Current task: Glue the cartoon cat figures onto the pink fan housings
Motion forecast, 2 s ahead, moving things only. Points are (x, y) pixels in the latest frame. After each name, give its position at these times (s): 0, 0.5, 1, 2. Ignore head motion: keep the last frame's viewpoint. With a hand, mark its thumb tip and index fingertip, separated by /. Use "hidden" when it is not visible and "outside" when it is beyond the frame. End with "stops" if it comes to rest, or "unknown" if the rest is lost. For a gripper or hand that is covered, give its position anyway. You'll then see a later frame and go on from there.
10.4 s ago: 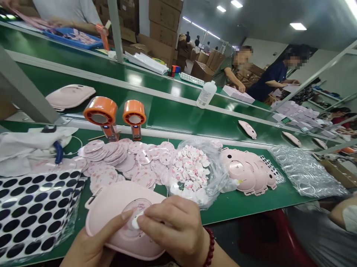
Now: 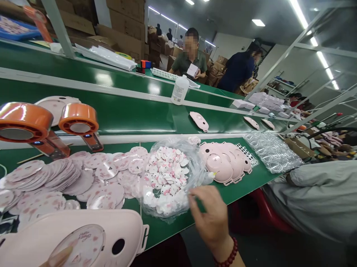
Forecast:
right hand: (194, 193)/(190, 190) (167, 187)/(166, 193) outside outside

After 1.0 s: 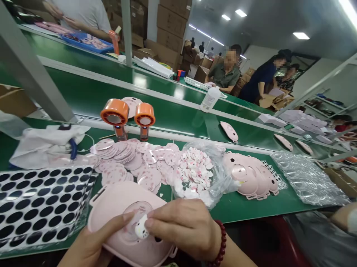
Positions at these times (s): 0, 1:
pink fan housing: (131, 222) (108, 224)
white cartoon cat figure: (142, 227) (118, 228)
round pink patterned disc: (137, 222) (118, 227)
left hand: (130, 220)/(129, 198) (122, 211)/(109, 198)
right hand: (160, 231)/(146, 226) (127, 231)/(122, 216)

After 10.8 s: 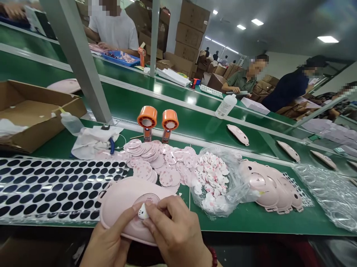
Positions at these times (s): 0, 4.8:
pink fan housing: (137, 209) (217, 129)
pink fan housing: (64, 86) (144, 218)
left hand: (144, 202)/(134, 191) (140, 215)/(135, 186)
right hand: (150, 214)/(144, 204) (164, 223)/(147, 231)

